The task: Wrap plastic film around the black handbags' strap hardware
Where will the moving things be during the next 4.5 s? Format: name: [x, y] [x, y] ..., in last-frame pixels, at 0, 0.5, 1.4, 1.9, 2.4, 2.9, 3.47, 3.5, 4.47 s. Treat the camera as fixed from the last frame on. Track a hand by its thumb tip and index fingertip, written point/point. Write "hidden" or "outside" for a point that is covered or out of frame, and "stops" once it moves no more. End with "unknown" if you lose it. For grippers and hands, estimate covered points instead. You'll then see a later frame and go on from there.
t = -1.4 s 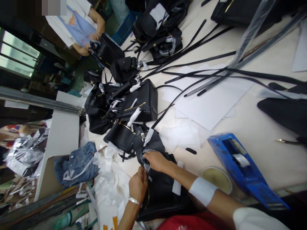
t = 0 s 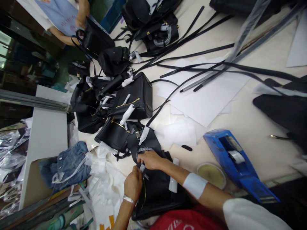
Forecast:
clear plastic film strip: [142, 168] [142, 167] [145, 161] [142, 160] [143, 162] [144, 161] [146, 160] [145, 160] [128, 194]
black handbag with gold zipper: [156, 188] [157, 187] [156, 183] [154, 183] [155, 185] [156, 185] [155, 185] [155, 186] [142, 206]
left hand: [139, 171]/[139, 174] [139, 169]/[139, 172] [143, 164]/[142, 165] [143, 165]/[142, 166] [142, 166]/[142, 165] [141, 165]/[141, 164] [143, 163]/[143, 162] [143, 162]/[143, 162] [129, 177]/[134, 177]
right hand: [146, 163]/[138, 163] [150, 161]/[150, 162] [151, 160]/[146, 159] [145, 129]/[143, 132] [144, 160]/[144, 161] [147, 160]/[144, 160] [151, 158]/[147, 158] [151, 158]/[147, 158] [131, 185]/[135, 181]

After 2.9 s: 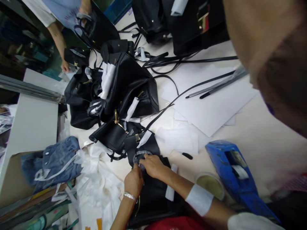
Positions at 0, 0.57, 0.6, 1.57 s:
clear plastic film strip: [141, 166] [144, 165] [144, 165] [123, 202]
black handbag with gold zipper: [153, 193] [152, 194] [153, 195] [138, 217]
left hand: [139, 170]/[138, 169] [141, 167]/[141, 167] [141, 167]/[141, 166] [126, 184]/[131, 184]
right hand: [146, 165]/[142, 165] [150, 164]/[146, 163] [150, 164]/[145, 163] [127, 193]/[131, 188]

